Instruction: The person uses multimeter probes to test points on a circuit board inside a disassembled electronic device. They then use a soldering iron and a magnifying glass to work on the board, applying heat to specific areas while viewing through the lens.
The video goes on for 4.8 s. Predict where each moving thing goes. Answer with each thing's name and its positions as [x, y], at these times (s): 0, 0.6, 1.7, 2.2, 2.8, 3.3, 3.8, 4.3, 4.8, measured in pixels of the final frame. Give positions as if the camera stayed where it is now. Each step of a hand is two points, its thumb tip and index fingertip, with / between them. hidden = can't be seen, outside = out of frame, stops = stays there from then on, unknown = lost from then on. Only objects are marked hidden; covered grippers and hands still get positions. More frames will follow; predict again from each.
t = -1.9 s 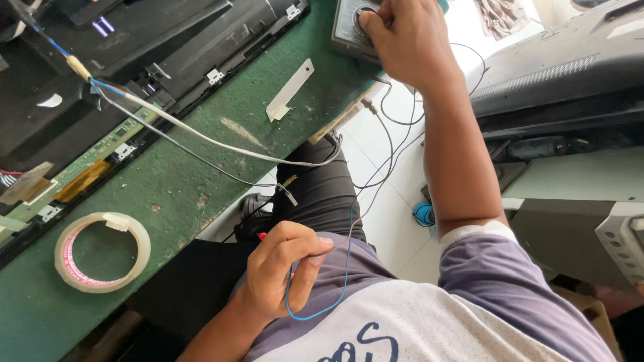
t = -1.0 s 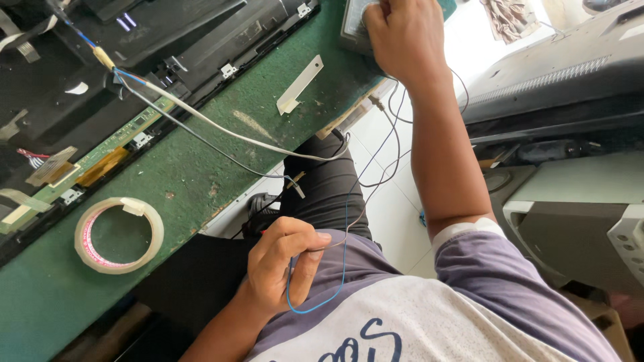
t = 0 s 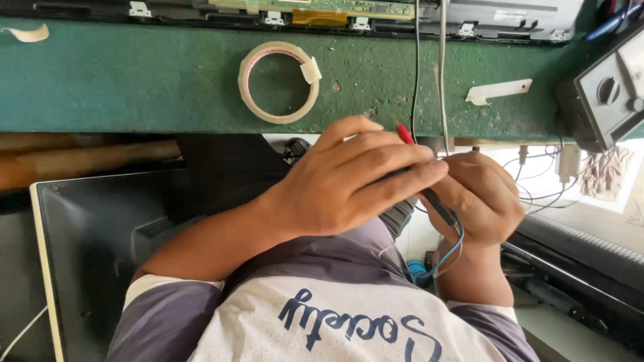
red multimeter probe: [406, 136] [548, 142] [410, 57] [422, 59] [430, 48] [433, 44] stops
black multimeter probe: [433, 199] [172, 74] [183, 39] [203, 37] [199, 29] stops
left hand: [412, 176]/[440, 164] [190, 61]/[173, 61] [199, 16]/[198, 0] [219, 13]/outside [213, 14]/[211, 3] [209, 16]/outside [214, 15]/[210, 5] [210, 15]/[209, 2] [215, 13]/outside
right hand: [421, 173]/[427, 171] [560, 123]/[566, 132] [399, 50]/[405, 44] [418, 60]/[413, 46] [425, 43]/[422, 34] [427, 38]/[429, 28] [427, 37]/[428, 26] [424, 36]/[425, 24] [427, 34]/[427, 20]

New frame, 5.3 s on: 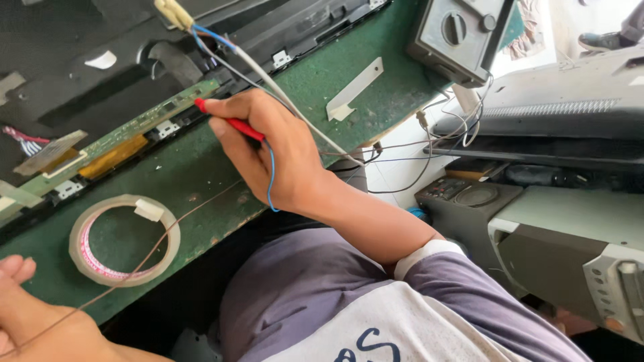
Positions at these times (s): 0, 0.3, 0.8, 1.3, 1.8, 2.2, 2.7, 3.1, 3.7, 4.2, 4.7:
red multimeter probe: [231, 122] [232, 116] [217, 120] [211, 124] [214, 127] [220, 122] [220, 120] [219, 119] [219, 117] [238, 113] [237, 115]
left hand: outside/[23, 267] outside/[21, 260] outside outside outside outside outside outside outside outside/[33, 264] outside
right hand: [220, 124]/[213, 111] [219, 117]/[220, 106] [203, 118]/[201, 110] [197, 124]/[200, 111] [201, 129]/[203, 111] [206, 121]/[207, 110] [207, 118]/[203, 109] [206, 119]/[203, 108] [206, 117]/[199, 104] [226, 115]/[214, 98] [226, 116]/[224, 106]

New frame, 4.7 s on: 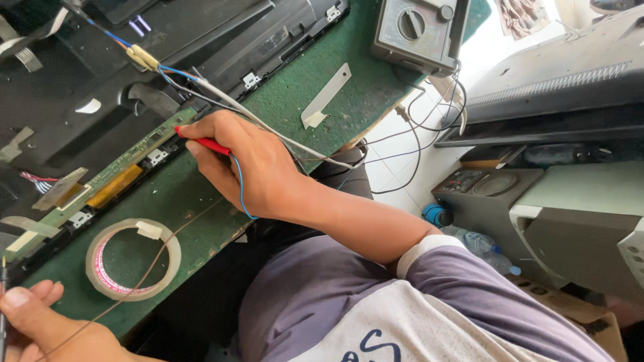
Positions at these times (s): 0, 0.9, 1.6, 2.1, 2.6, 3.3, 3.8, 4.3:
red multimeter probe: [205, 142] [536, 145] [474, 135] [444, 166] [376, 202] [375, 198] [371, 216] [321, 209]
black multimeter probe: [3, 302] outside outside outside [85, 320] [103, 309] [106, 305] [92, 315]
left hand: [6, 295]/[9, 286] [22, 348]/[56, 337] unknown
right hand: [196, 144]/[192, 136] [495, 152]/[497, 156] [421, 145]/[414, 146] [420, 188]/[414, 186] [325, 217]/[326, 214] [334, 211]/[351, 208] [336, 240]/[353, 232] [311, 225]/[293, 229]

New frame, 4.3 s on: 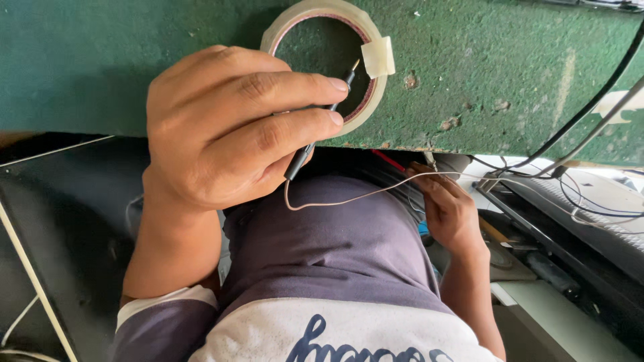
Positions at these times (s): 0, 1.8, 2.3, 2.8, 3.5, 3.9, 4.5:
black multimeter probe: [318, 127] [307, 102] [304, 91] [305, 134] hidden hidden hidden
left hand: [311, 106]/[333, 118] [304, 114]/[300, 79] [304, 96]/[302, 68] [303, 144]/[301, 118] outside outside [585, 222]/[603, 213]

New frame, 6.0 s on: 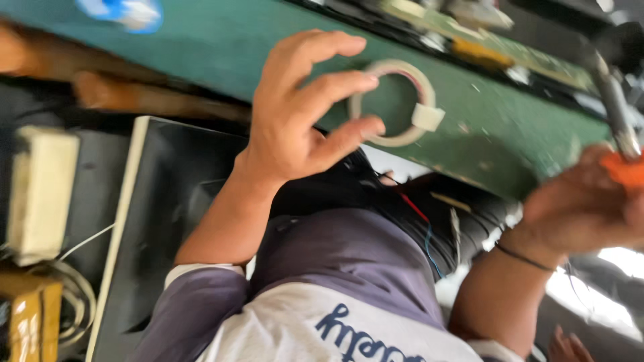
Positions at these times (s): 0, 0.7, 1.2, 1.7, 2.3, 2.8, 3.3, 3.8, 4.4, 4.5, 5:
orange soldering iron: [626, 156] [623, 174] [609, 152] [583, 130] [572, 140] [564, 144] [574, 145] [574, 142] [570, 135] stops
black magnifying glass: hidden hidden [466, 80] [512, 86] [513, 96] [514, 93] [512, 94] [511, 93] stops
roll of clear tape: [392, 103] [416, 92] stops
right hand: [640, 192]/[625, 177] [642, 195]/outside [630, 164]/[633, 164] [602, 134]/[608, 137] [587, 142]/[581, 139] [584, 143]/[576, 140] [585, 150]/[583, 145] [587, 147]/[579, 153] [590, 141]/[584, 144] stops

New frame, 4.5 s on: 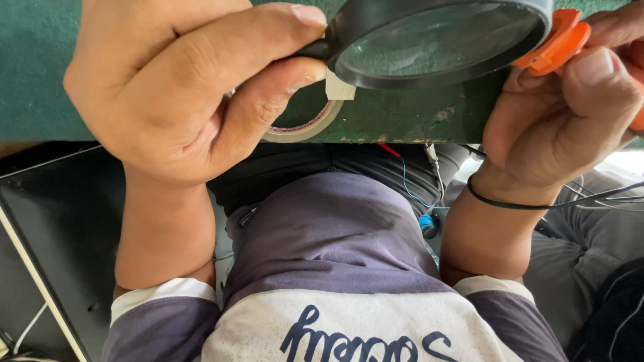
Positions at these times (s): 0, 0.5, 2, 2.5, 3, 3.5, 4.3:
orange soldering iron: [558, 45] [558, 45] [570, 33] stops
black magnifying glass: [439, 42] [438, 42] [435, 8] [431, 2] [428, 5] outside outside
left hand: [302, 56]/[304, 23] [307, 58]/[308, 21] [304, 41]/[303, 4] [299, 36]/outside [298, 37]/outside [296, 31]/outside [294, 36]/outside
right hand: [591, 51]/[580, 50] [595, 51]/[582, 52] [600, 44]/[619, 33] [601, 44]/[613, 35] [599, 44]/[612, 34] [603, 43]/[617, 36] [604, 42]/[616, 39]

